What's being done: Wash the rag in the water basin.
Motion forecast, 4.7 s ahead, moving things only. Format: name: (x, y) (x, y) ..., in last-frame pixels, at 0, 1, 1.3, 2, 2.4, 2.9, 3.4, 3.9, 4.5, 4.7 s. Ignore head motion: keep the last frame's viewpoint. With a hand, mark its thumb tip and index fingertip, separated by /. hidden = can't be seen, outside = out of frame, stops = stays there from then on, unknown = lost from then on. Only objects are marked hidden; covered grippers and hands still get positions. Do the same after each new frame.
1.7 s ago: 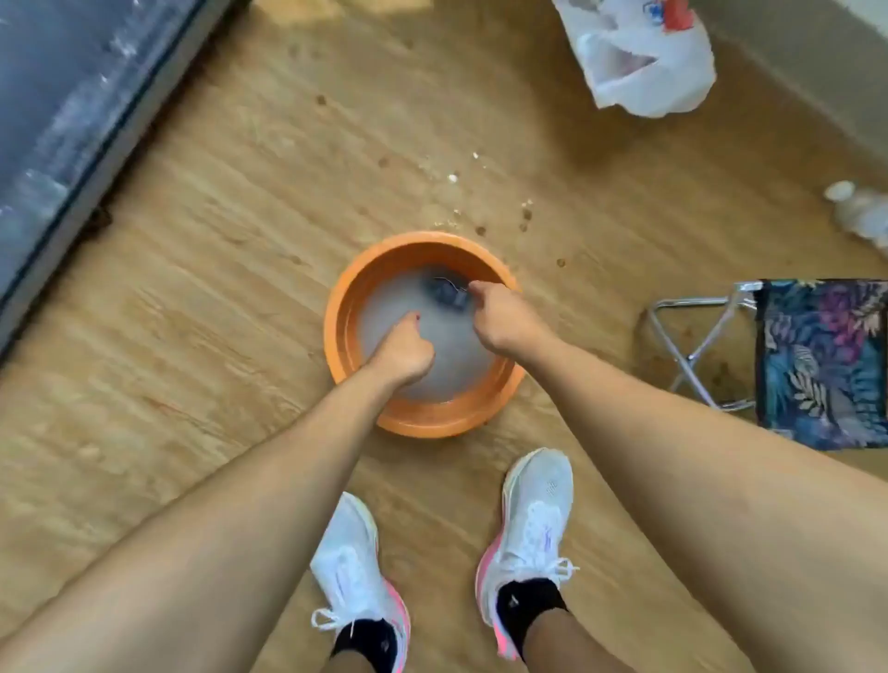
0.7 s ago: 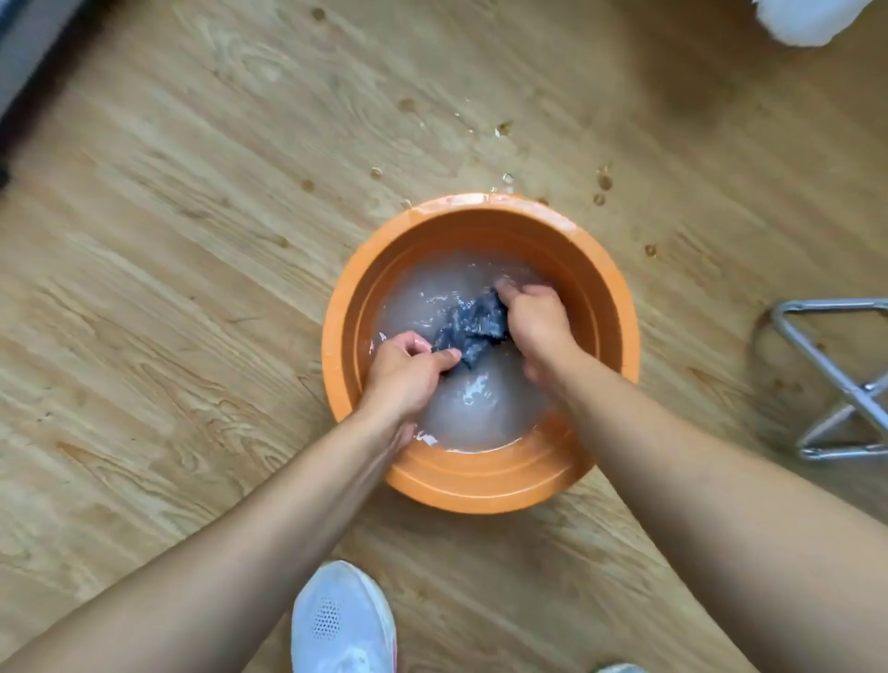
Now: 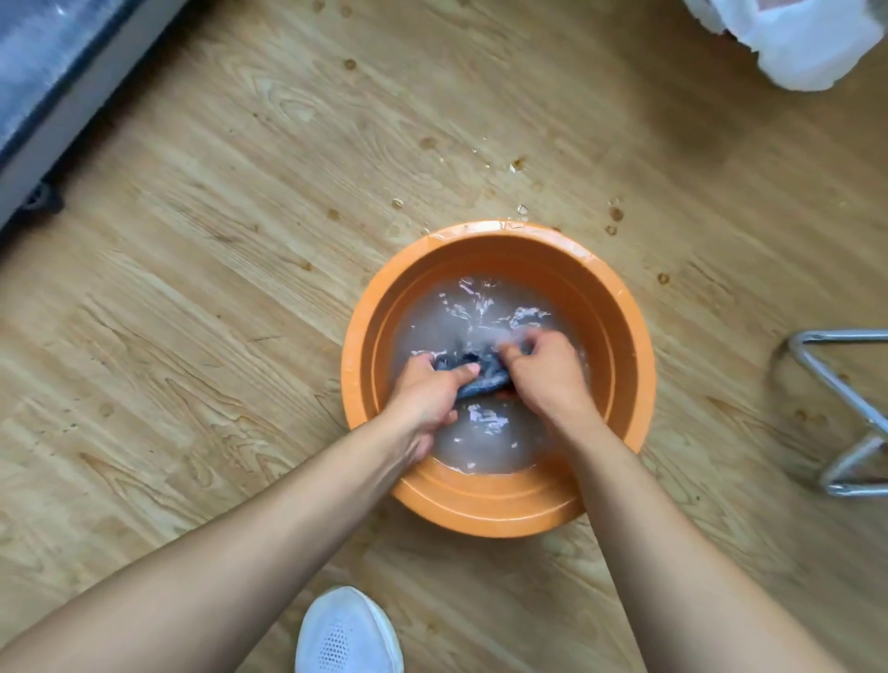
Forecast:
blue-grey striped rag: (480, 375) (476, 362) (491, 364) (471, 363) (469, 367) (470, 390) (474, 366) (486, 362) (472, 380) (506, 364)
left hand: (476, 364)/(463, 366) (455, 330)/(434, 340) (474, 321)/(454, 347) (457, 326)/(469, 339) (440, 325)/(458, 341) (437, 319)/(466, 349) (427, 333)/(430, 318) (445, 397)/(455, 369) (406, 373)/(416, 376) (466, 358)/(434, 336)
right hand: (495, 341)/(504, 355) (470, 344)/(486, 340) (530, 324)/(525, 333) (475, 308)/(483, 327) (478, 330)/(480, 375) (451, 326)/(465, 339) (479, 310)/(488, 345) (544, 414)/(514, 413) (495, 358)/(510, 370) (516, 336)/(519, 325)

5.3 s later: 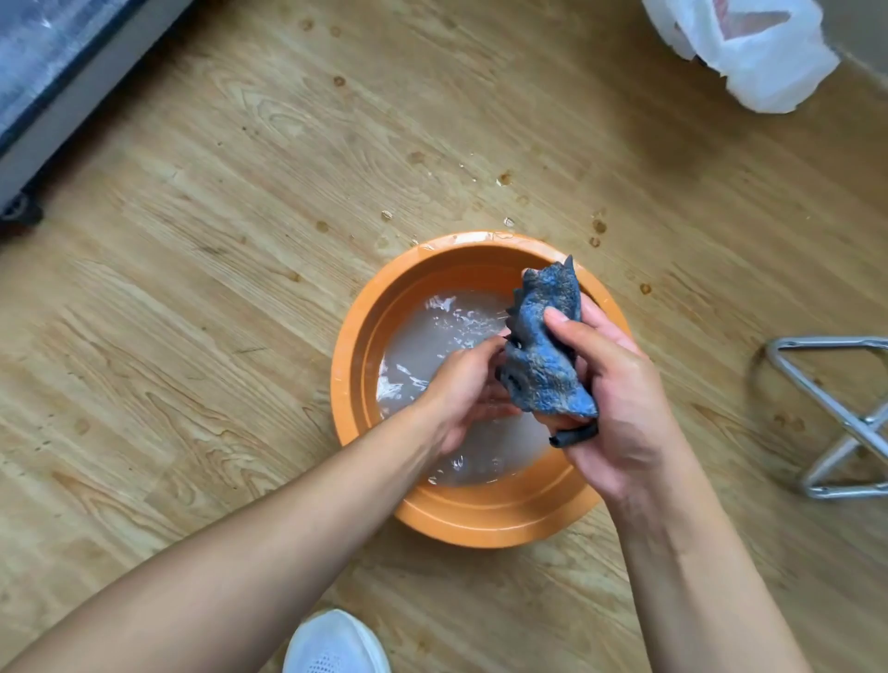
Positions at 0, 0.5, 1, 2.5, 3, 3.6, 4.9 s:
blue-grey striped rag: (547, 351) (470, 369) (489, 359) (468, 373) (462, 410) (474, 402) (456, 404)
left hand: (507, 330)/(526, 350) (420, 325)/(407, 329) (450, 326)/(496, 352) (429, 355)/(412, 350) (424, 342)/(466, 361) (475, 350)/(486, 369) (448, 304)/(462, 389)
right hand: (542, 318)/(523, 285) (507, 334)/(519, 323) (462, 338)/(467, 352) (510, 324)/(508, 330) (441, 344)/(455, 356) (460, 346)/(477, 385) (445, 327)/(449, 351)

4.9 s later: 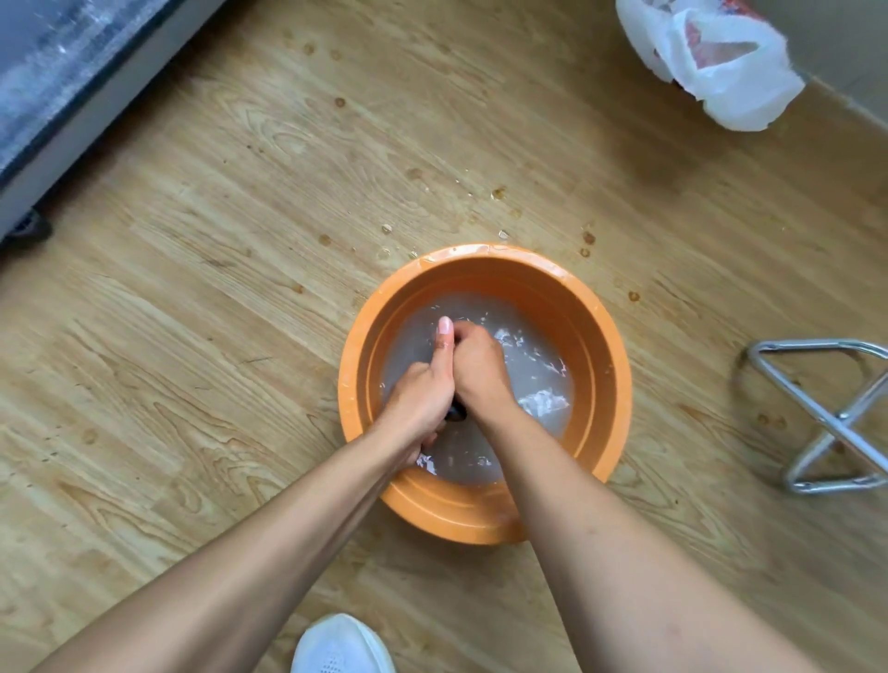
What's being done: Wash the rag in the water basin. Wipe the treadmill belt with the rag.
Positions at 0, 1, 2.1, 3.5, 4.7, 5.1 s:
blue-grey striped rag: (457, 408) (512, 365) (507, 369) hidden hidden hidden
left hand: (449, 312)/(462, 394) (472, 406)/(521, 368) (406, 379)/(449, 388) (422, 374)/(443, 374) unknown
right hand: (444, 335)/(449, 358) (513, 345)/(524, 350) (491, 296)/(508, 346) (466, 298)/(479, 367) unknown

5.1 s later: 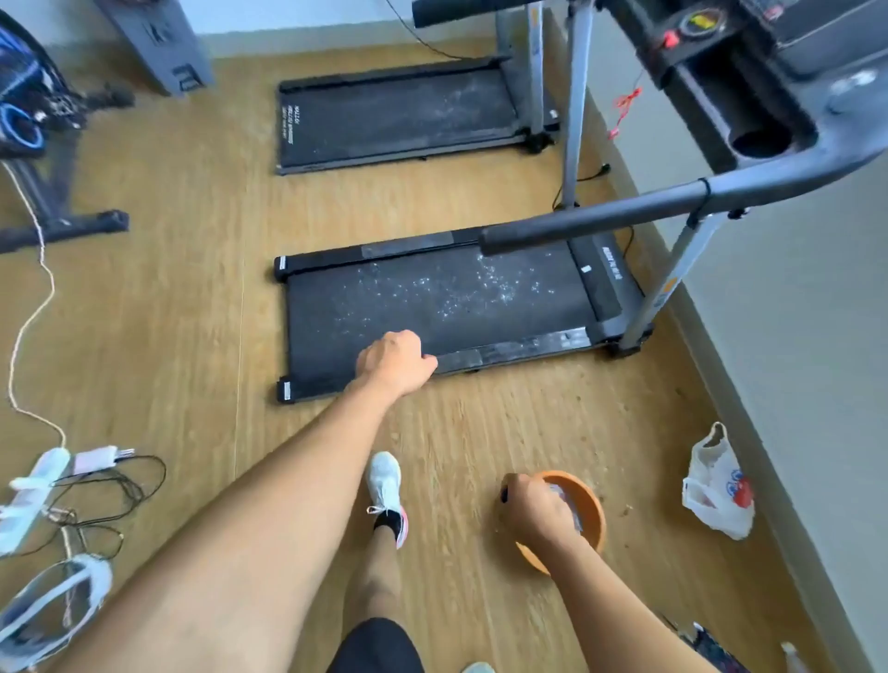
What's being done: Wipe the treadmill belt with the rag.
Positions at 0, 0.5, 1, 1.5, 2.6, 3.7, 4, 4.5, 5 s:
blue-grey striped rag: (505, 493) (429, 186) (520, 170) (531, 190) (538, 231) (531, 232) (531, 226) (536, 226) (538, 216)
left hand: (424, 356)/(414, 365) (371, 238)/(368, 246) (482, 149)/(482, 151) (526, 179)/(529, 180) (545, 227)/(547, 226) (531, 214)/(536, 216) (525, 221)/(531, 227) (539, 219)/(545, 223) (541, 204)/(545, 208)
right hand: (514, 500)/(514, 509) (436, 193)/(435, 193) (507, 173)/(516, 175) (535, 186)/(535, 189) (534, 230)/(536, 238) (543, 246)/(540, 241) (541, 222)/(538, 222) (550, 223)/(553, 230) (549, 221)/(543, 224)

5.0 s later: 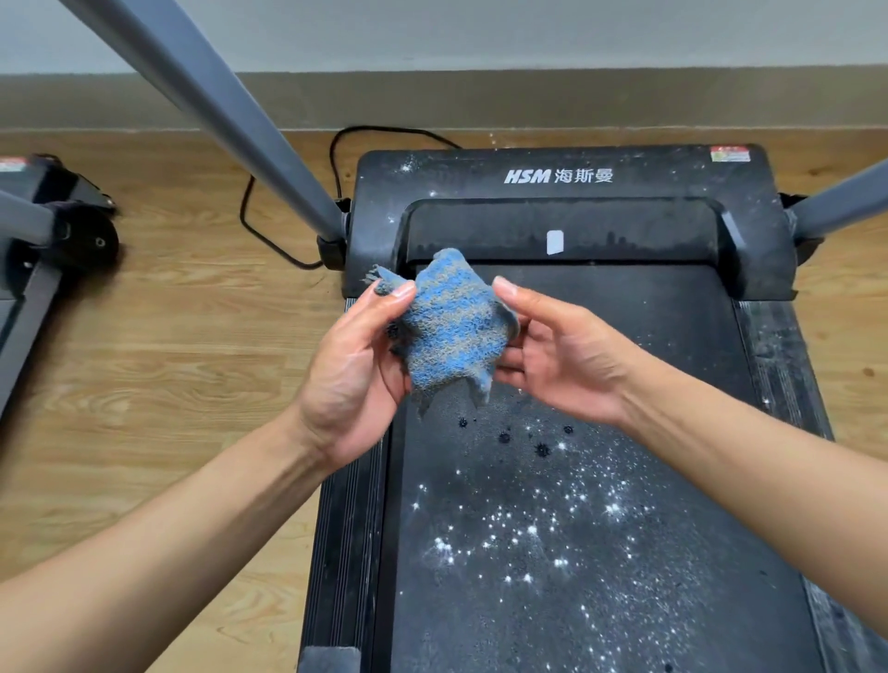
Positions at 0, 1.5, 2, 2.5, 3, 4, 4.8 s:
blue-grey striped rag: (450, 327) (464, 357) (431, 361) (451, 274) (437, 316) (436, 308) (462, 312)
left hand: (415, 296)/(434, 284) (420, 333)/(409, 342) (419, 327)/(423, 322) (370, 363)/(370, 348) (389, 387)/(370, 337) (374, 390)/(370, 339) (404, 381)/(371, 342)
right hand: (495, 291)/(461, 317) (489, 315)/(496, 316) (439, 341)/(443, 315) (454, 306)/(453, 285) (400, 349)/(428, 299) (398, 335)/(425, 286) (415, 346)/(464, 294)

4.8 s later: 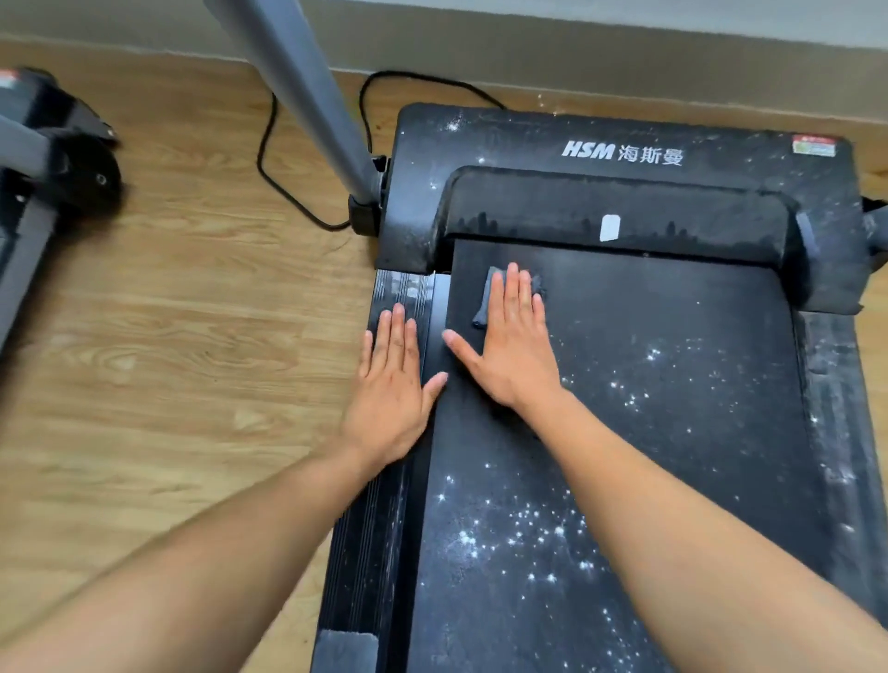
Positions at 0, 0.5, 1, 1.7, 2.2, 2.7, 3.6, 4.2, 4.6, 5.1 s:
blue-grey striped rag: (505, 297) (519, 260) (539, 387) (579, 386) (599, 398) (627, 356) (664, 271) (689, 284) (710, 308) (740, 342)
right hand: (452, 330)/(507, 277) (476, 294)/(512, 235) (488, 451)/(518, 370) (534, 444)/(558, 363) (548, 466)/(574, 380) (565, 418)/(603, 338) (594, 308)/(645, 248) (622, 319)/(675, 264) (634, 344)/(688, 282) (667, 373)/(718, 312)

